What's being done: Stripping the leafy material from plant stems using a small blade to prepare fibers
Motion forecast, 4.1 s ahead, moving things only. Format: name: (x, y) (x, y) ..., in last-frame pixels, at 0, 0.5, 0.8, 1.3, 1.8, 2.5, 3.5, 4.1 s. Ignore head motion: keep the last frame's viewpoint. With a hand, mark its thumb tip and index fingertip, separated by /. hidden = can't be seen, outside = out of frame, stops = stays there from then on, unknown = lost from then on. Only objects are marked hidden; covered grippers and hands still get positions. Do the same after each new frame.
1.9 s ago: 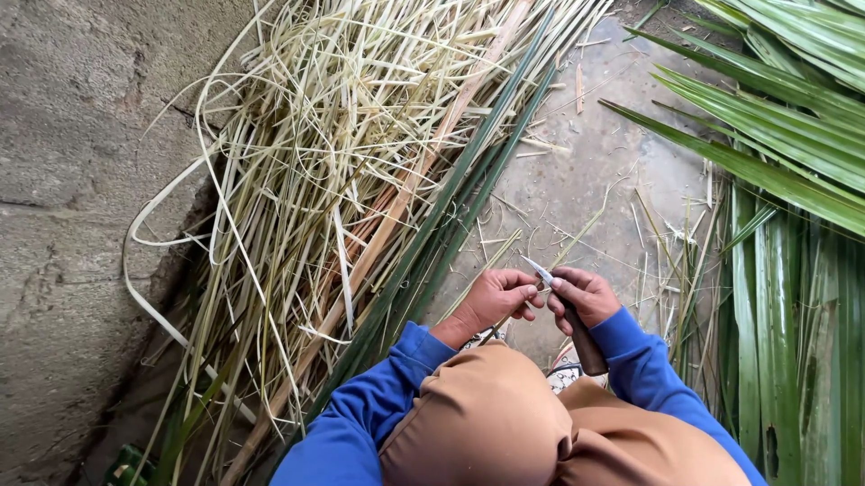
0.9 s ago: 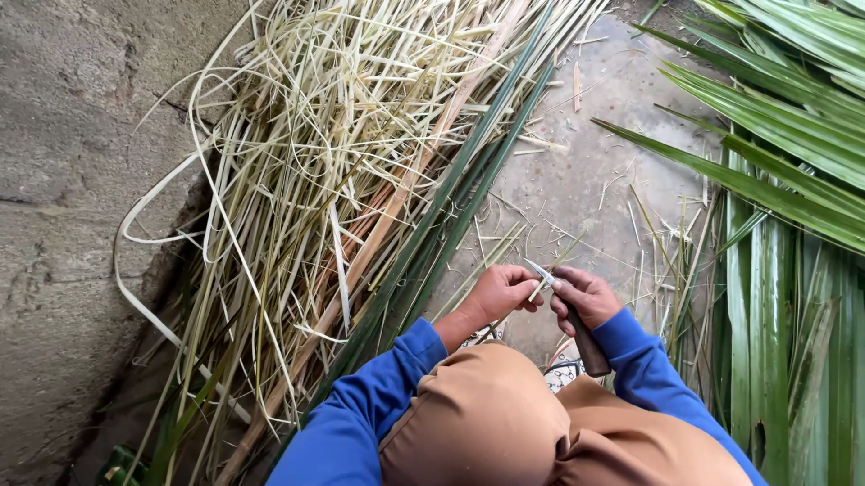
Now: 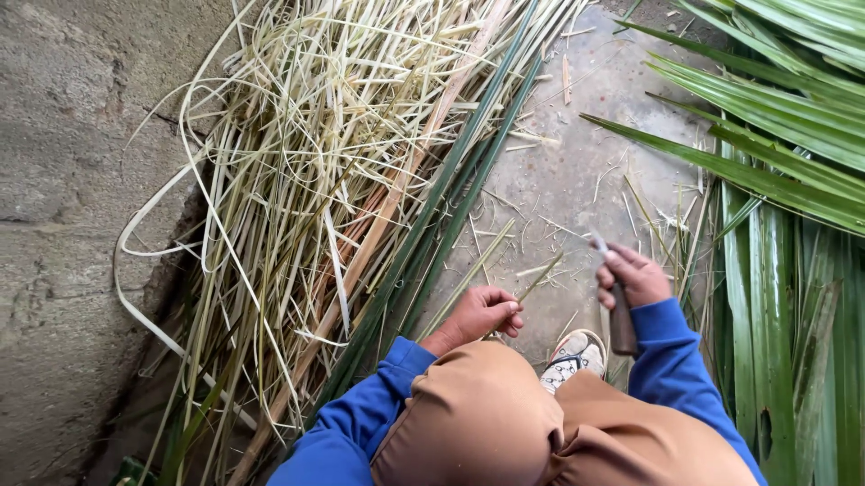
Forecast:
small knife with brown handle: (616, 293) (581, 307) (565, 317) (573, 307) (617, 279) (561, 317) (610, 285) (609, 289)
long thin green stem strip: (522, 296) (525, 291) (523, 289) (531, 287) (532, 300) (525, 287) (534, 287) (528, 273)
left hand: (513, 304)/(519, 303) (524, 286)/(531, 288) (526, 282)/(528, 281) (528, 285)/(530, 284) (528, 301)/(531, 301) (521, 285)/(526, 288) (533, 288)/(542, 285) (543, 246)/(554, 245)
right hand: (610, 254)/(604, 239) (572, 273)/(563, 258) (548, 285)/(541, 272) (562, 274)/(556, 264) (614, 240)/(607, 229) (546, 291)/(534, 279) (607, 253)/(597, 236) (605, 257)/(595, 238)

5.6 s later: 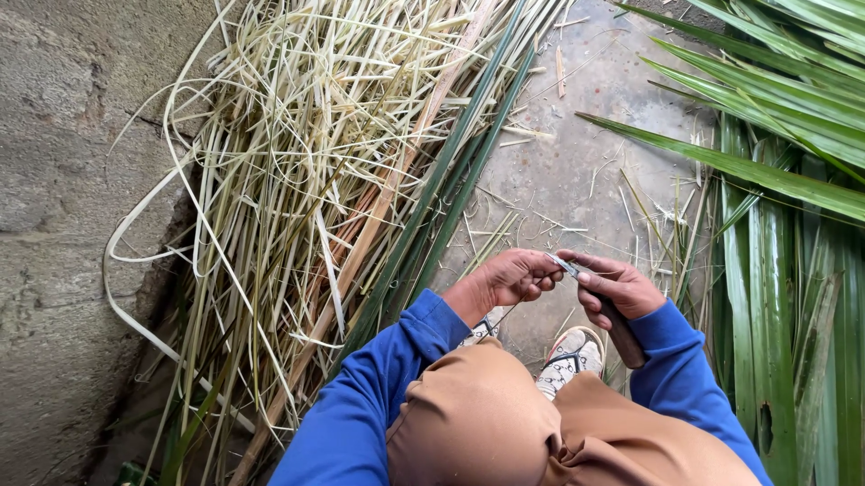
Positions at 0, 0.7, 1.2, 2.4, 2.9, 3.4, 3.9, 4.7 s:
small knife with brown handle: (603, 304) (651, 299) (598, 302) (608, 307) (625, 304) (591, 304) (606, 299) (581, 310)
right hand: (585, 275)/(570, 247) (642, 267)/(628, 233) (584, 275)/(568, 250) (594, 284)/(578, 256) (611, 270)/(591, 243) (579, 270)/(569, 246) (596, 263)/(588, 237) (568, 277)/(558, 260)

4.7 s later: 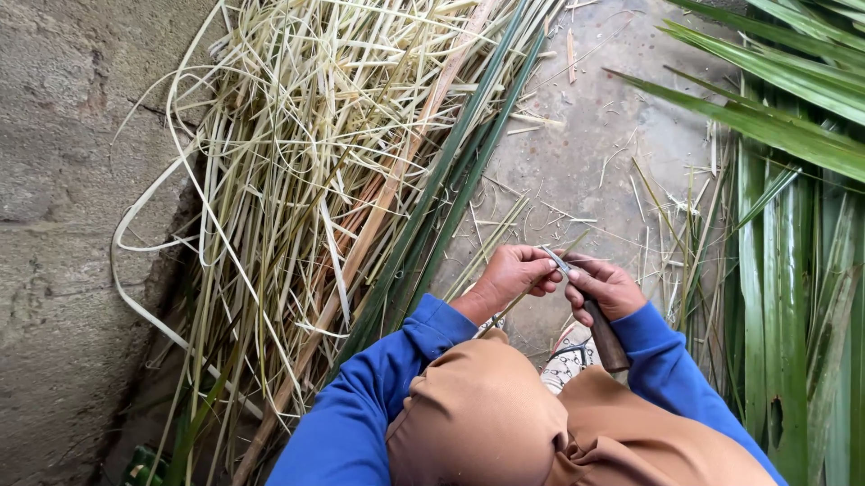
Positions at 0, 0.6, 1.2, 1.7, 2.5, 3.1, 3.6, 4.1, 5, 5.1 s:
small knife with brown handle: (591, 306) (591, 308) (593, 309) (611, 318) (556, 283) (523, 262) (523, 262) (523, 262) hidden hidden
long thin green stem strip: (543, 275) (546, 273) (547, 271) (538, 277) (549, 256) (584, 241) (574, 266) (543, 257) stops
left hand: (551, 263)/(553, 260) (554, 272)/(555, 272) (551, 267)/(553, 266) (545, 263)/(555, 267) (560, 250)/(564, 244) (494, 305)/(504, 332) (346, 435)/(352, 452) unknown
right hand: (577, 272)/(567, 255) (575, 275)/(566, 260) (571, 272)/(562, 259) (590, 283)/(573, 259) (536, 292)/(532, 277) (639, 206)/(625, 204) (810, 148)/(811, 140) (573, 224)/(568, 218) (605, 214)/(594, 199) (620, 200)/(609, 181)

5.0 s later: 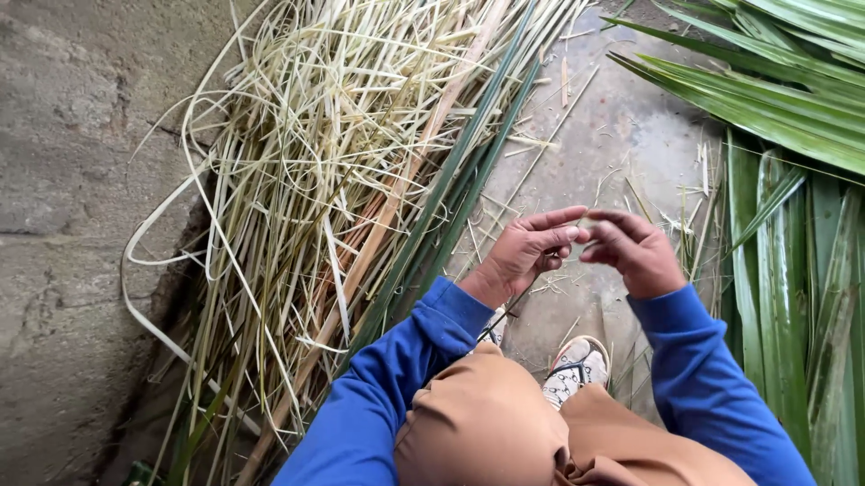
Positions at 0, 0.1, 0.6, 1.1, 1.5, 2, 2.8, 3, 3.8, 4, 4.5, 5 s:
long thin green stem strip: (541, 270) (545, 267) (550, 266) (549, 267) (551, 265) (548, 265) (559, 261) (558, 262) (553, 272) (548, 274) (552, 263) (555, 259)
left hand: (573, 230)/(578, 208) (578, 237)/(585, 214) (577, 244)/(587, 222) (572, 242)/(582, 225) (568, 233)/(576, 219) (570, 220)/(585, 220) (581, 182)/(567, 235) (570, 181)/(563, 234) (552, 180)/(554, 227) (539, 173)/(545, 220) (560, 176)/(583, 219) (568, 188)/(565, 228)
right hand: (599, 226)/(589, 212) (613, 212)/(603, 195) (617, 229)/(619, 216) (603, 244)/(615, 236) (583, 248)/(596, 243) (597, 243)/(609, 240) (587, 245)/(599, 242) (589, 246)/(600, 245) (566, 268)/(571, 262) (563, 276)/(568, 271) (561, 268)/(562, 262) (558, 261)/(562, 251)

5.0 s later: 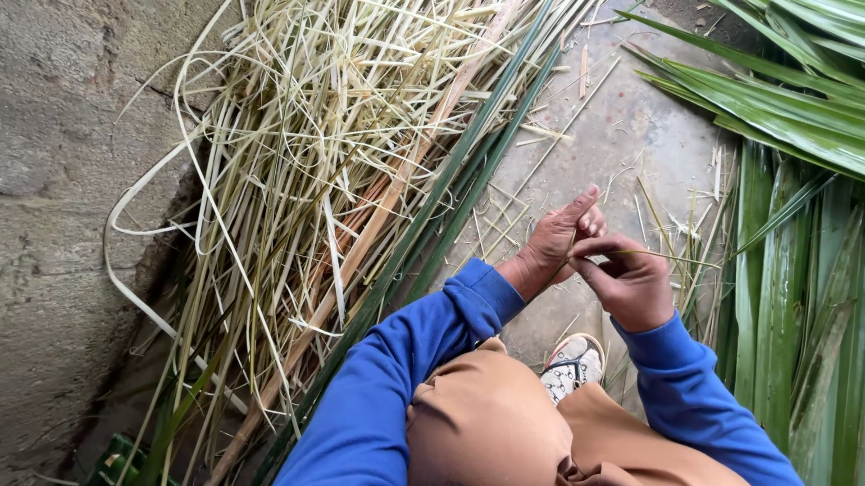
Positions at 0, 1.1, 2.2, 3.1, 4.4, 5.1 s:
left hand: (586, 185)/(580, 226) (586, 185)/(589, 225) (557, 175)/(567, 212) (572, 178)/(574, 218) (575, 160)/(581, 195) (586, 168)/(590, 199)
right hand: (571, 260)/(576, 250) (568, 256)/(577, 248) (579, 256)/(589, 250) (562, 264)/(573, 254) (560, 264)/(570, 255) (577, 244)/(590, 236)

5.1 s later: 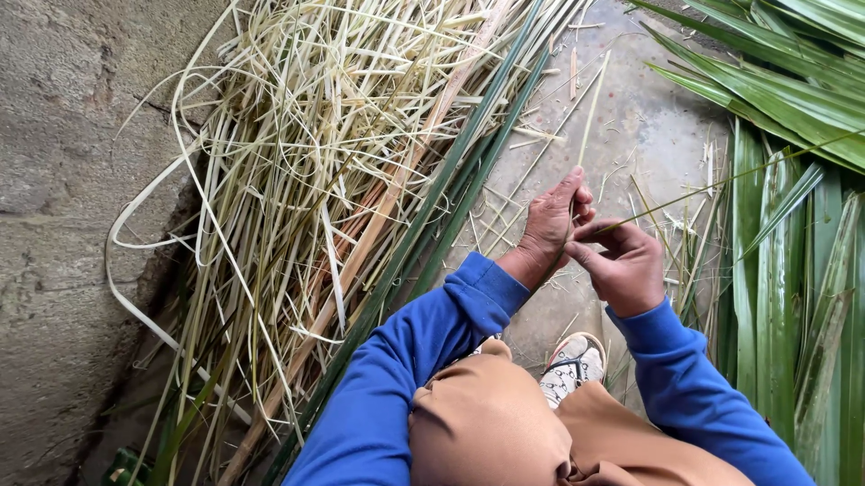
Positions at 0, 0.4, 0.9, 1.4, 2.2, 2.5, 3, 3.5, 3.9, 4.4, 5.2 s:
long thin green stem strip: (565, 244) (560, 251) (556, 250) (570, 242) (553, 258) (573, 242) (552, 257) (565, 250) (560, 250) (568, 256) (556, 260)
left hand: (575, 168)/(580, 199) (574, 158)/(603, 191) (576, 168)/(584, 196) (583, 184)/(598, 210) (564, 172)/(573, 197) (595, 180)/(603, 212) (558, 168)/(562, 192) (585, 177)/(594, 205) (570, 173)/(574, 197) (587, 181)/(606, 206) (576, 173)/(583, 198)
right hand: (568, 243)/(581, 235) (568, 251)/(579, 243) (561, 254)/(570, 244) (582, 246)/(594, 235) (560, 262)/(570, 254) (585, 244)/(595, 236) (561, 261)/(571, 252) (573, 258)/(586, 247) (565, 253)/(578, 241) (571, 260)/(582, 250) (565, 264)/(574, 253)

